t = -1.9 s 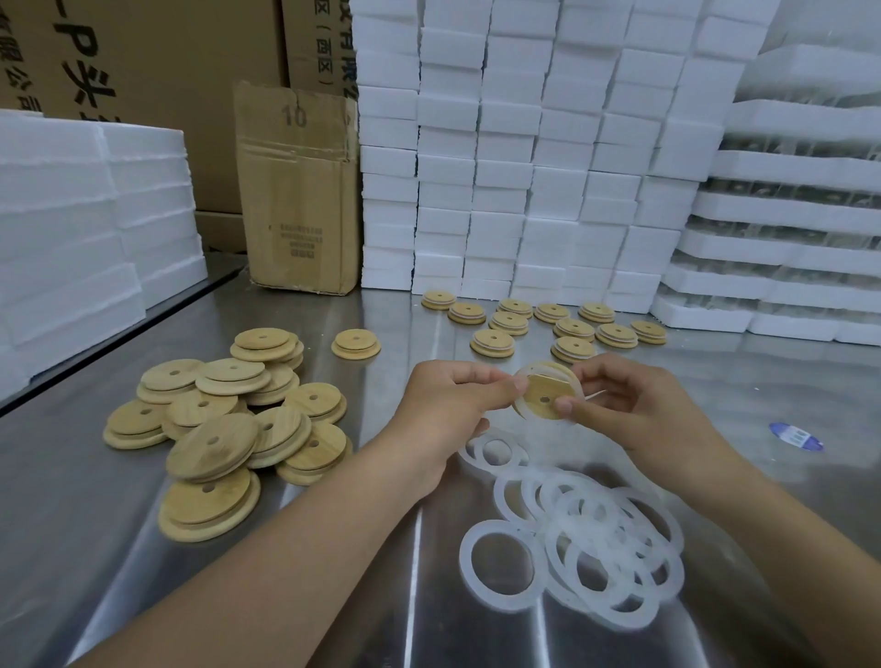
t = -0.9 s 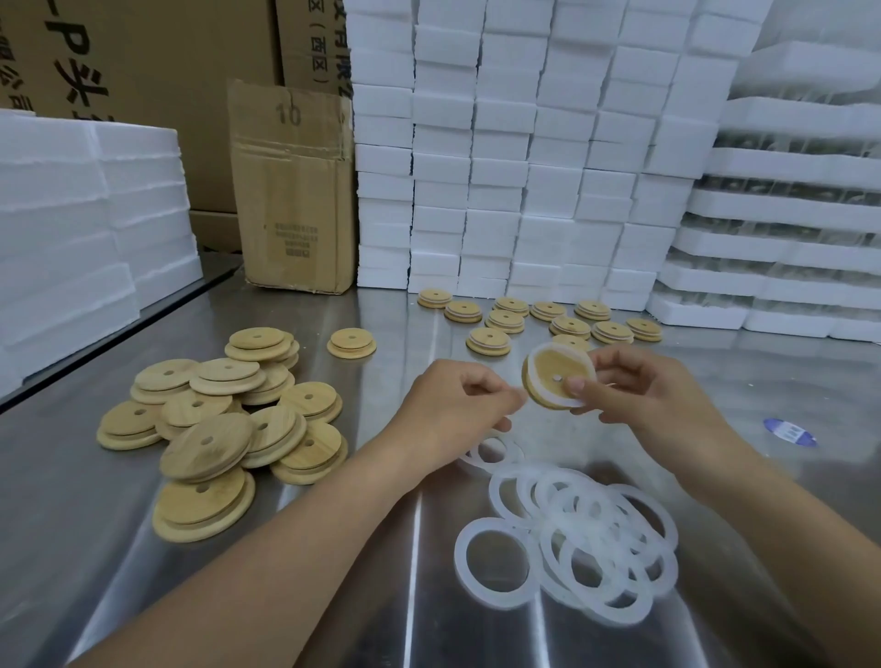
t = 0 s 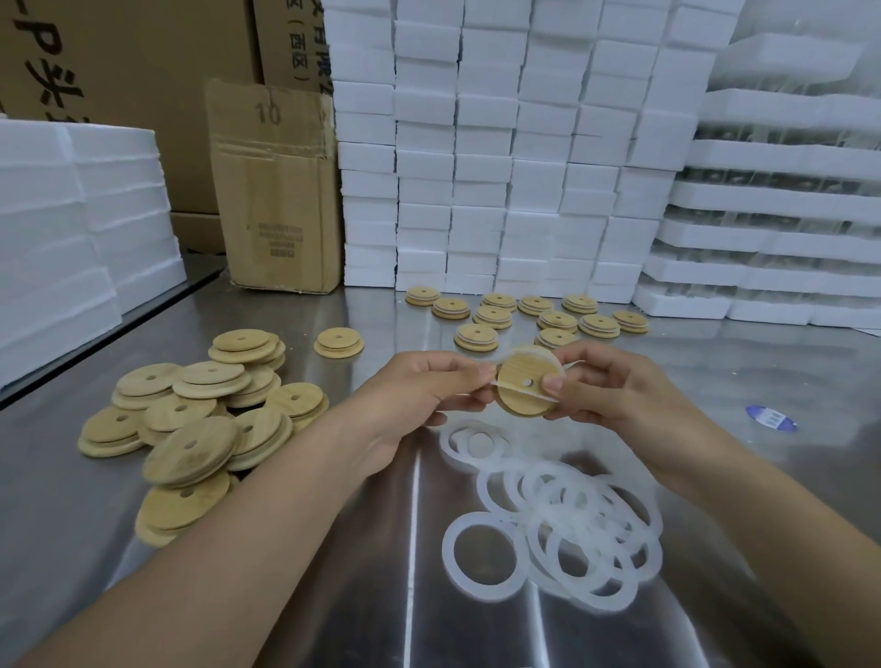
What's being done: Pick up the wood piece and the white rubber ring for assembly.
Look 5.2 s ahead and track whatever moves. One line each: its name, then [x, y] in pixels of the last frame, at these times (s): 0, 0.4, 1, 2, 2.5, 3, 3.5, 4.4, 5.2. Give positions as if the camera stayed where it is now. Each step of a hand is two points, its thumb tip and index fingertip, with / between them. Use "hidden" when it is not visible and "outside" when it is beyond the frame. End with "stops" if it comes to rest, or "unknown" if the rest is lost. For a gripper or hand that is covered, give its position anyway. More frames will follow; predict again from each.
round wooden lid: [529, 381] [529, 376] [539, 392] [542, 390] [551, 371] [548, 372] [550, 368] [562, 377] [519, 335]
white rubber ring: [527, 387] [529, 380] [537, 392] [541, 392] [551, 370] [548, 370] [550, 369] [562, 378] [519, 336]
left hand: [494, 366]/[493, 383] [505, 384]/[496, 391] [506, 391]/[498, 401] [512, 383]/[504, 383] [518, 386]/[512, 390] [523, 392]/[513, 397] [519, 381]/[508, 388] [511, 368]/[516, 375] [501, 365]/[508, 373]
right hand: [547, 378]/[541, 368] [547, 372]/[544, 367] [529, 392]/[523, 382] [534, 381]/[523, 365] [551, 358]/[536, 356] [548, 360]/[539, 344] [555, 354]/[537, 349] [555, 363]/[567, 350] [538, 420]/[549, 346]

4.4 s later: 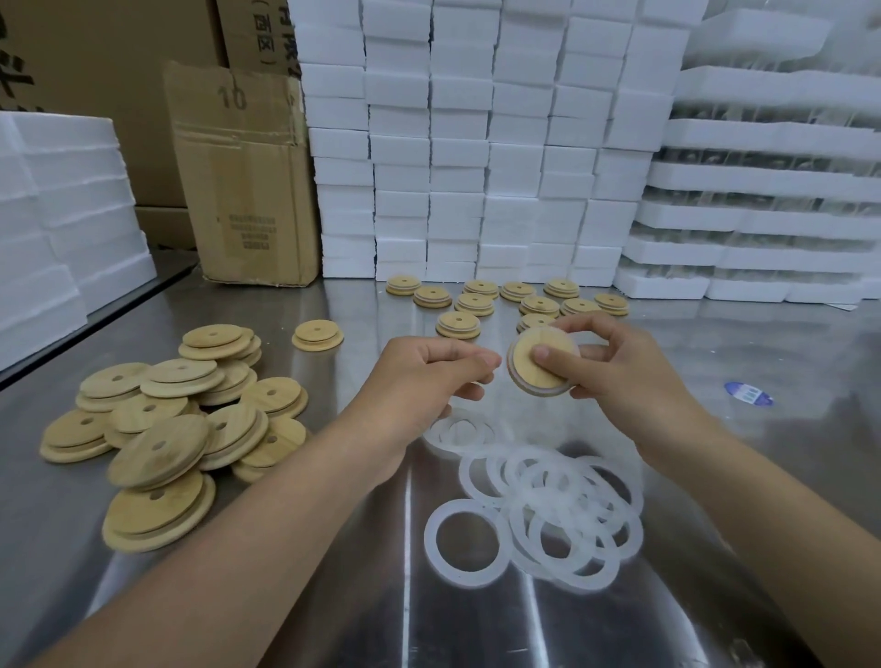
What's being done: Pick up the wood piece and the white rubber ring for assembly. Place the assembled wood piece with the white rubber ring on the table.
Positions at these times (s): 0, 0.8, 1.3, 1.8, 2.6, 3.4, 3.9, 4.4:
round wooden lid: [542, 361] [498, 320] stops
white rubber ring: [542, 362] [498, 321] stops
round wooden lid: [317, 335] [317, 335] [317, 335] [317, 335] [378, 360] [441, 340] [451, 349] [476, 364]
white rubber ring: [449, 431] [449, 431] [449, 431] [449, 431] [449, 431] [449, 431] [460, 419] [481, 374]
left hand: [490, 354]/[495, 361] [481, 351]/[488, 358] [370, 371]/[369, 347] [389, 357]/[353, 319] [388, 357]/[387, 338] [466, 341]/[438, 310] [457, 342]/[454, 313] [472, 323]/[491, 323]
right hand: [534, 347]/[547, 333] [520, 405]/[529, 331] [523, 406]/[522, 360] [546, 411]/[533, 383] [472, 445]/[468, 447] [455, 433]/[450, 439] [467, 410]/[463, 426] [514, 354]/[506, 373]

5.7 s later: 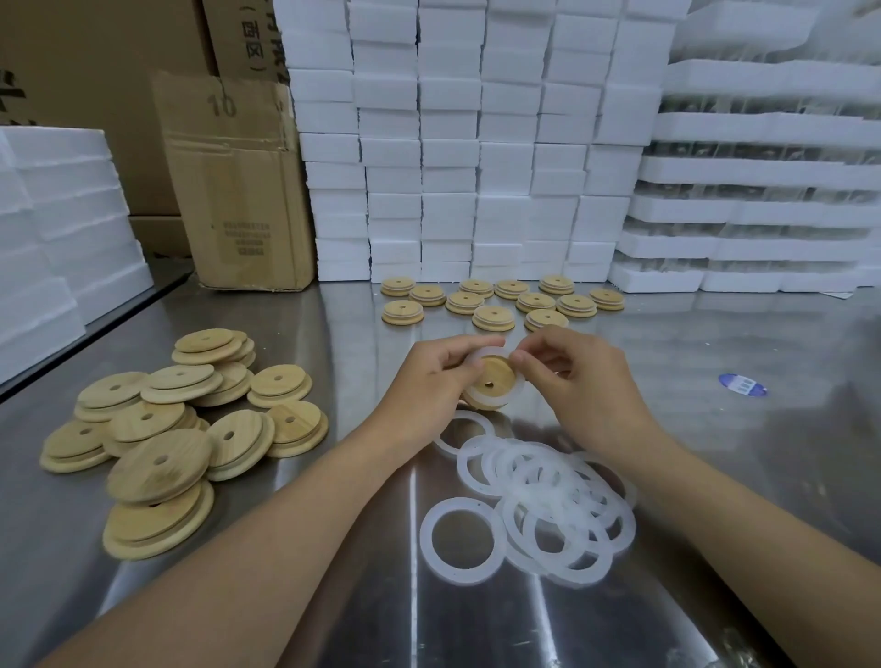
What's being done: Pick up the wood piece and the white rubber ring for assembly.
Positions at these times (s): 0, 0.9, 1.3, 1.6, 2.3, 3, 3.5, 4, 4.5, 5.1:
round wooden lid: [489, 381] [481, 382] [482, 384] [481, 383] [480, 381] [485, 378] [484, 380] [470, 380] stops
white rubber ring: [491, 376] [481, 380] [482, 380] [483, 379] [481, 385] [486, 382] [485, 380] [472, 380] stops
left hand: [473, 361]/[495, 340] [469, 370]/[463, 364] [469, 371]/[466, 367] [465, 372]/[463, 369] [467, 385]/[454, 387] [471, 396]/[456, 397] [466, 398]/[471, 378] [474, 405]/[470, 385] [482, 389]/[483, 378] [482, 385]/[480, 366]
right hand: [516, 353]/[513, 359] [512, 358]/[510, 367] [517, 358]/[514, 367] [511, 364]/[513, 373] [510, 376]/[512, 383] [511, 375]/[517, 384] [513, 384]/[517, 397] [498, 386]/[504, 390] [509, 374]/[514, 383] [490, 395]/[504, 400]

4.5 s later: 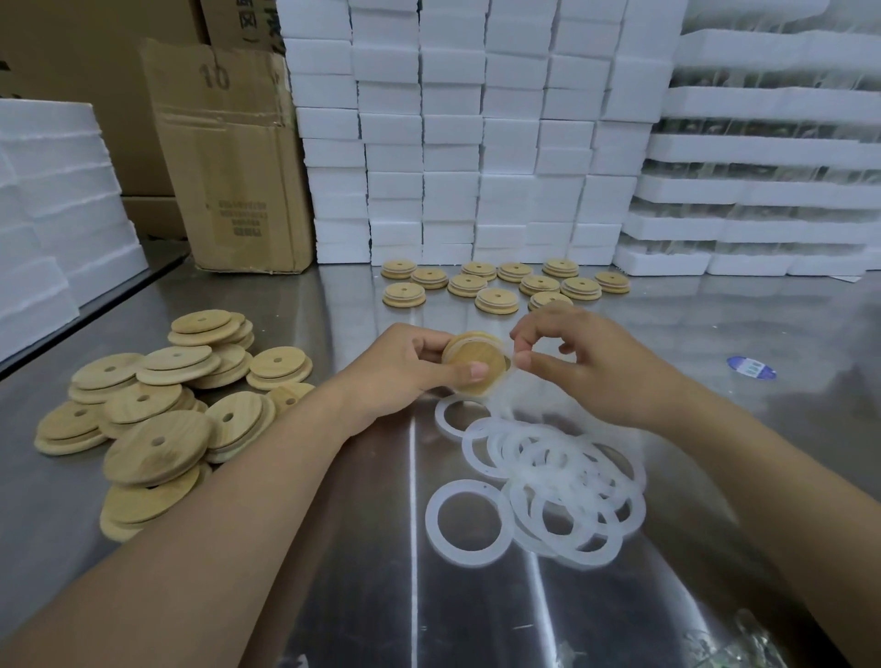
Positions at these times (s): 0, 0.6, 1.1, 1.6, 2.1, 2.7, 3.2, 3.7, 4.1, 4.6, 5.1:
round wooden lid: [475, 362] [471, 359] [473, 363] [464, 359] [461, 360] [460, 377] [461, 381] [455, 381] [456, 397] [458, 394] [473, 391]
white rubber ring: [478, 362] [474, 359] [475, 363] [466, 359] [463, 364] [460, 383] [460, 385] [454, 387] [453, 402] [457, 398] [473, 394]
left hand: [488, 370]/[488, 360] [488, 367]/[485, 347] [485, 369]/[477, 357] [475, 363]/[467, 346] [470, 349]/[469, 327] [468, 354]/[481, 352] [475, 357]/[486, 356] [470, 348]/[483, 360] [477, 368]/[486, 378] [477, 360]/[488, 375] [485, 355]/[489, 346]
right hand: [515, 355]/[521, 365] [496, 377]/[510, 382] [514, 359]/[522, 363] [520, 366]/[522, 370] [504, 370]/[488, 337] [481, 402]/[491, 373] [473, 397]/[491, 376] [469, 404]/[478, 371] [468, 408]/[489, 406] [469, 419]/[488, 386] [467, 436]/[465, 344]

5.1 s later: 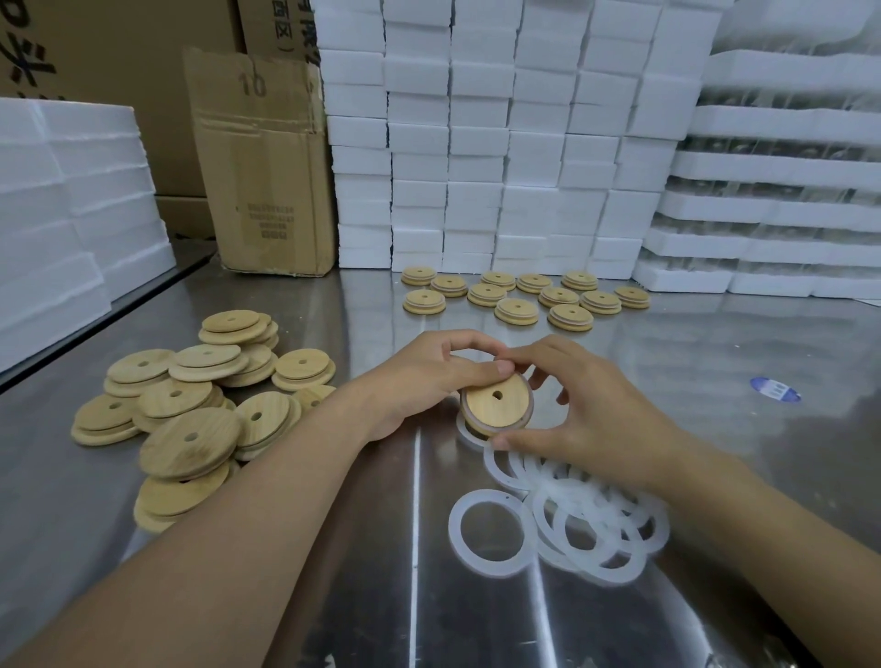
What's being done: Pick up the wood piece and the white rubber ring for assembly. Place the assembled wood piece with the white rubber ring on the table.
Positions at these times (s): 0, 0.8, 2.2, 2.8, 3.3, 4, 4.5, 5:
round wooden lid: [496, 401] [559, 369] [548, 327] stops
white rubber ring: [496, 404] [559, 370] [548, 328] stops
round wooden lid: [233, 325] [233, 325] [337, 304] [458, 378] [467, 360] [509, 374] stops
white rubber ring: [486, 427] [486, 427] [486, 427] [486, 427] [492, 410] [505, 377] stops
left hand: [509, 365]/[511, 357] [480, 322]/[489, 336] [352, 303]/[360, 289] [469, 368]/[465, 344] [489, 369]/[486, 313] [498, 379]/[524, 325] [504, 357]/[525, 336] [496, 358]/[503, 340]
right hand: [490, 445]/[490, 354] [542, 402]/[550, 343] [538, 402]/[514, 384] [504, 410]/[498, 407] [514, 387]/[509, 384] [531, 357]/[535, 362] stops

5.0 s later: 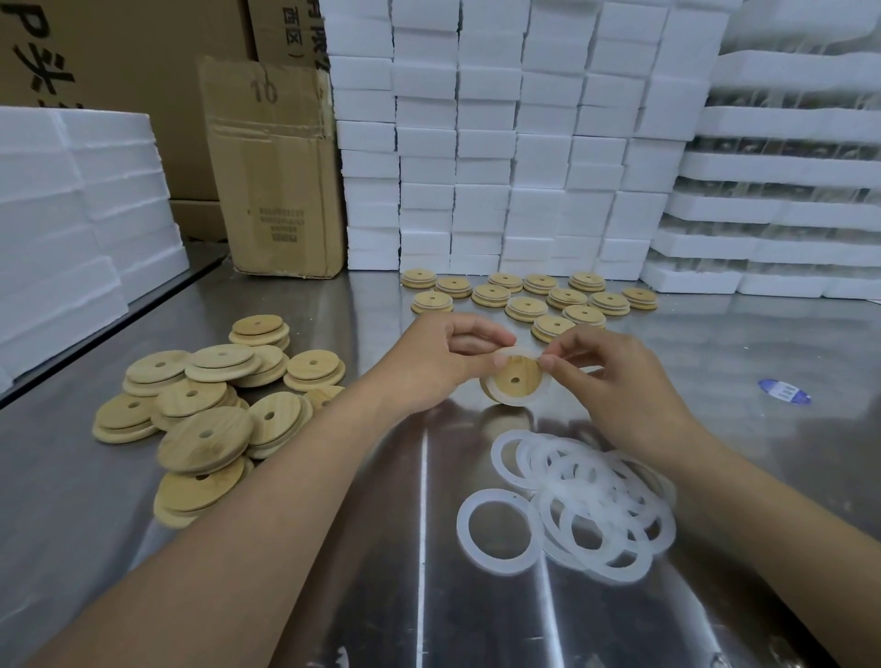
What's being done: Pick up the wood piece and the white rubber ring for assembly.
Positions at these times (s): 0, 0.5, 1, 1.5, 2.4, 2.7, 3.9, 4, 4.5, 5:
round wooden lid: [512, 377] [511, 375] [511, 379] [528, 377] [534, 376] [534, 373] [537, 366] [539, 362] [545, 367] [565, 368]
white rubber ring: [515, 376] [514, 375] [512, 380] [528, 380] [529, 380] [533, 376] [537, 370] [537, 366] [545, 368] [564, 372]
left hand: [504, 359]/[510, 342] [501, 358]/[510, 343] [506, 356]/[515, 343] [512, 361]/[504, 353] [506, 370]/[501, 376] [502, 376]/[500, 383] [512, 387]/[505, 397] [512, 380]/[510, 391] [519, 386]/[512, 393] [537, 394]/[537, 398]
right hand: [542, 355]/[545, 363] [540, 373]/[543, 384] [527, 396]/[540, 372] [528, 385]/[533, 379] [531, 381]/[547, 385] [535, 377]/[553, 385] [544, 359]/[535, 359] [545, 353]/[536, 352] [535, 359]/[533, 370] [558, 343]/[545, 359]

